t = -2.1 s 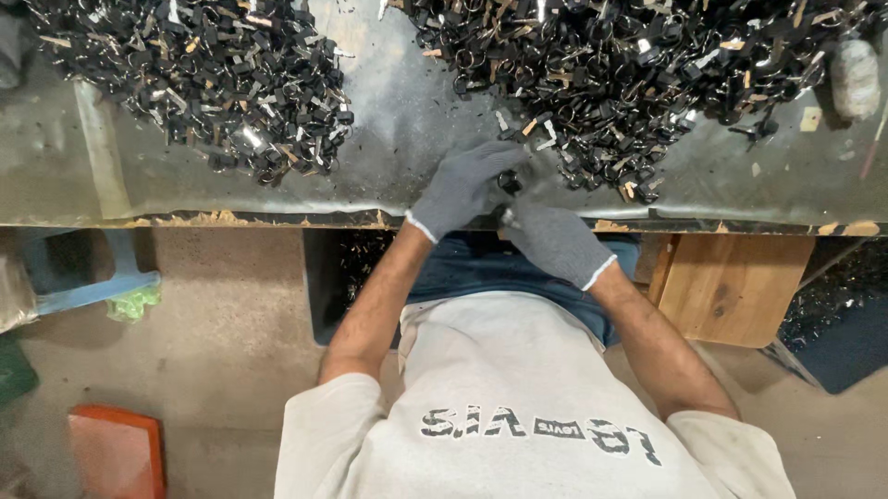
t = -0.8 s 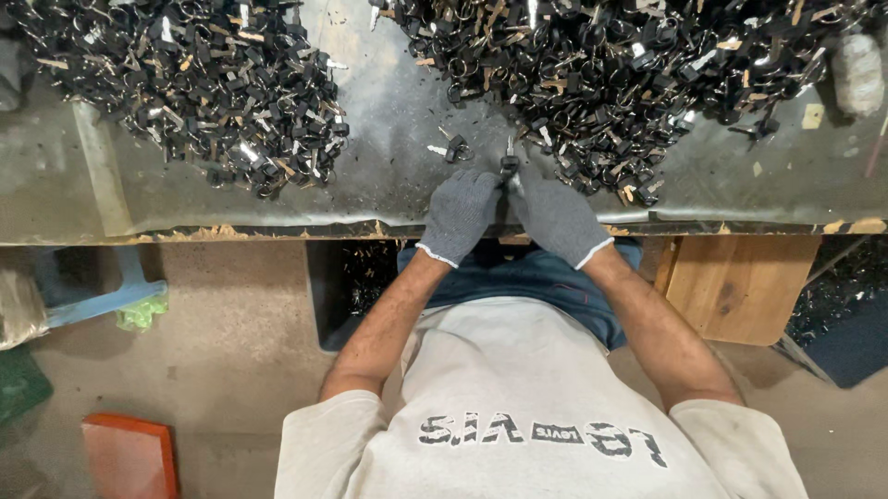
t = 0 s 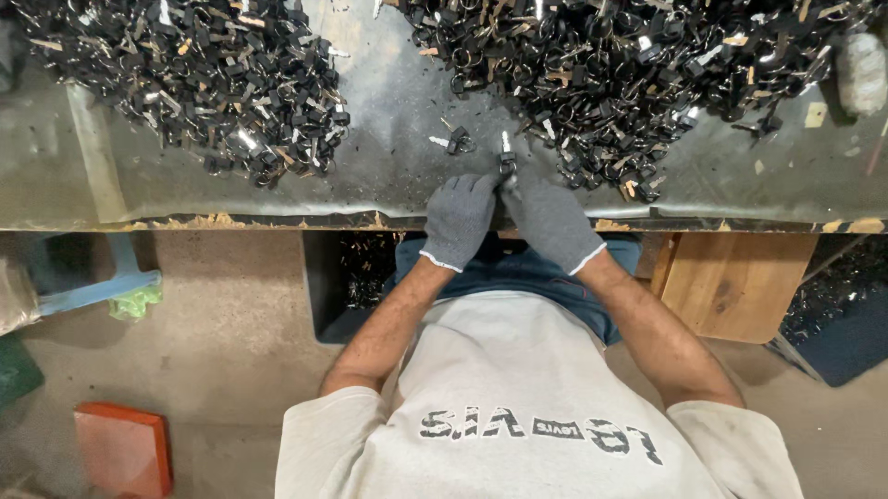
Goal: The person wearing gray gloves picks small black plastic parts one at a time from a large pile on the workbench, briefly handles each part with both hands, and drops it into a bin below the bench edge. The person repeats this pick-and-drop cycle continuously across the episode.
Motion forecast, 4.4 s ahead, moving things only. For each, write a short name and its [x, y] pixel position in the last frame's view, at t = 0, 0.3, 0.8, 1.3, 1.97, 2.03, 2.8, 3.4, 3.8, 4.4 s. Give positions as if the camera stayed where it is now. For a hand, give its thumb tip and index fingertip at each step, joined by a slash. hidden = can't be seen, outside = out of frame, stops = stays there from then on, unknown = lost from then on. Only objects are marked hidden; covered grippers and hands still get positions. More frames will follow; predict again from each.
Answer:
black-headed keys on a ring: [457, 140] [457, 140] [457, 140] [495, 156] [509, 155] [510, 155] [499, 168] hidden hidden hidden
black-headed keys on a ring: hidden hidden hidden hidden hidden hidden hidden [536, 189] [522, 176] [504, 158]
small gray hand tool: hidden hidden [511, 197] [517, 180] [519, 177] [519, 177] [522, 173] [514, 203] [527, 206] hidden
left hand: [491, 192]/[492, 180] [493, 198]/[486, 195] [428, 141]/[406, 125] [496, 182]/[494, 168] [489, 188]/[501, 164] [488, 188]/[498, 164] [492, 194]/[482, 197] [524, 178]/[544, 163] [535, 180]/[537, 152] [491, 171]/[489, 170]
right hand: [513, 195]/[525, 162] [516, 211]/[523, 193] [506, 207]/[515, 176] [515, 194]/[534, 152] [512, 198]/[517, 169] [505, 198]/[513, 173] [511, 186]/[525, 155] [507, 229]/[521, 213] [529, 217]/[538, 187] [520, 185]/[532, 167]

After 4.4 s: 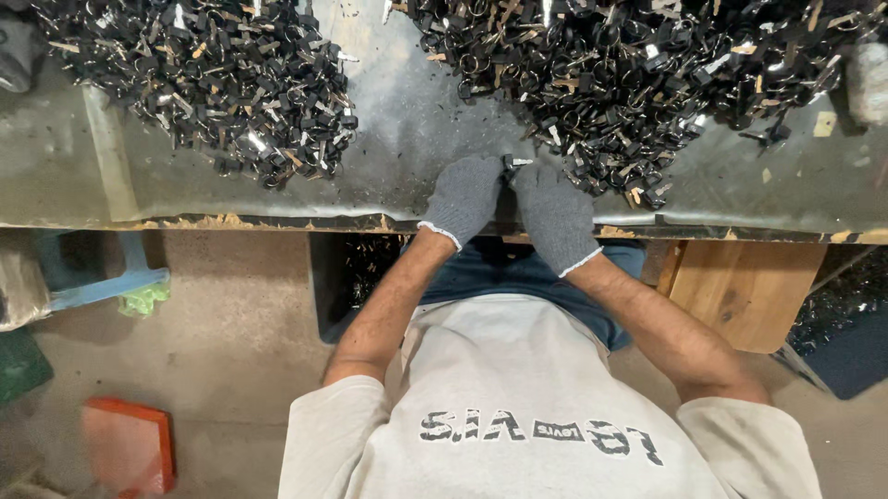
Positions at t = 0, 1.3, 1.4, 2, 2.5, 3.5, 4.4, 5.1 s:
black-headed keys on a ring: [509, 164] [511, 174] [509, 166] [506, 164] [501, 183] [510, 181] hidden hidden
black-headed keys on a ring: hidden hidden hidden hidden hidden hidden [461, 106] [487, 146]
small gray hand tool: hidden hidden hidden [511, 185] [508, 199] [516, 189] [532, 205] [521, 171]
left hand: [497, 176]/[494, 175] [495, 194]/[497, 182] [491, 192]/[493, 158] [491, 199]/[489, 186] [493, 204]/[487, 201] [493, 199]/[485, 202] [481, 96]/[464, 118] [484, 193]/[489, 177]
right hand: [525, 190]/[537, 173] [518, 194]/[527, 164] [521, 194]/[543, 162] [518, 198]/[530, 153] [504, 218]/[514, 187] [516, 209]/[528, 192] [530, 218]/[538, 172] [501, 198]/[516, 141]

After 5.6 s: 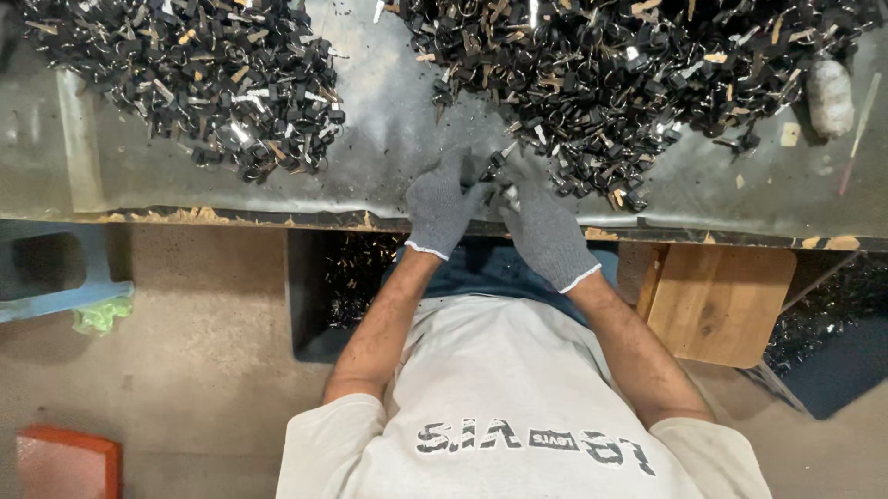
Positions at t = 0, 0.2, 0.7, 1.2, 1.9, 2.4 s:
small gray hand tool: [511, 197] [505, 190] [508, 179] [512, 169] [507, 184] [496, 196]
left hand: [487, 187]/[466, 154] [488, 191]/[481, 176] [481, 182]/[481, 174] [477, 180]/[477, 144] [485, 182]/[473, 180] [475, 170]/[474, 155]
right hand: [502, 214]/[514, 183] [502, 202]/[508, 165] [513, 186]/[525, 177] [506, 187]/[521, 151] [510, 201]/[518, 185] [496, 209]/[499, 183]

